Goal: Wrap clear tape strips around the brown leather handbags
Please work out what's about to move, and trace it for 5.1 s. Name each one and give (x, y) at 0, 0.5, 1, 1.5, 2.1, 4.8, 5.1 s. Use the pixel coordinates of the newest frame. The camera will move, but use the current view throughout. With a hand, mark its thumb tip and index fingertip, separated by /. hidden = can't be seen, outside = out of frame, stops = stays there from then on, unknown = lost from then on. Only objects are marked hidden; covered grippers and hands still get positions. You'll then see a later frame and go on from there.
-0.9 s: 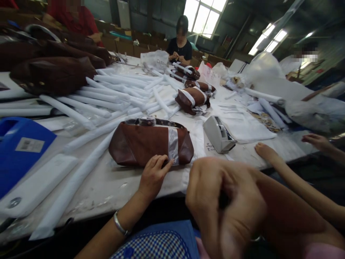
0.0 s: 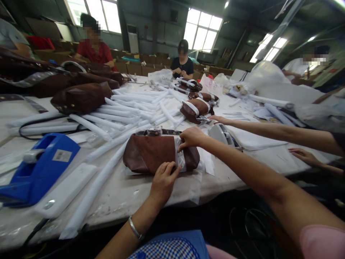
brown leather handbag: (161, 152) (162, 152) (166, 150) (161, 143) (157, 136) (169, 156) (172, 157)
left hand: (173, 174)/(181, 167) (153, 173)/(163, 164) (146, 177)/(156, 165) (142, 170)/(149, 156) (141, 158)/(142, 145) (157, 176)/(166, 171) (157, 175)/(165, 171)
right hand: (177, 149)/(184, 142) (184, 158)/(180, 148) (173, 167)/(167, 166) (179, 173)/(176, 163) (191, 181)/(186, 176) unknown

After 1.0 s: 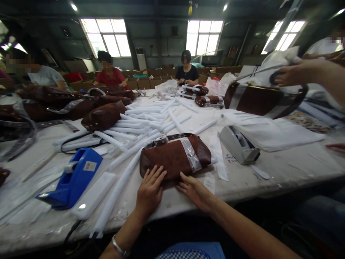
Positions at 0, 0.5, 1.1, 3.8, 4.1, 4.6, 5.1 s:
brown leather handbag: (175, 156) (170, 150) (165, 144) (178, 163) (181, 163) stops
left hand: (158, 184)/(166, 172) (153, 176)/(159, 163) (152, 165)/(151, 153) (168, 182)/(176, 177) (168, 181)/(175, 177) (168, 181)/(176, 176) (171, 184)/(178, 179)
right hand: (182, 173)/(177, 172) (188, 178)/(185, 169) (201, 187)/(197, 182) unknown

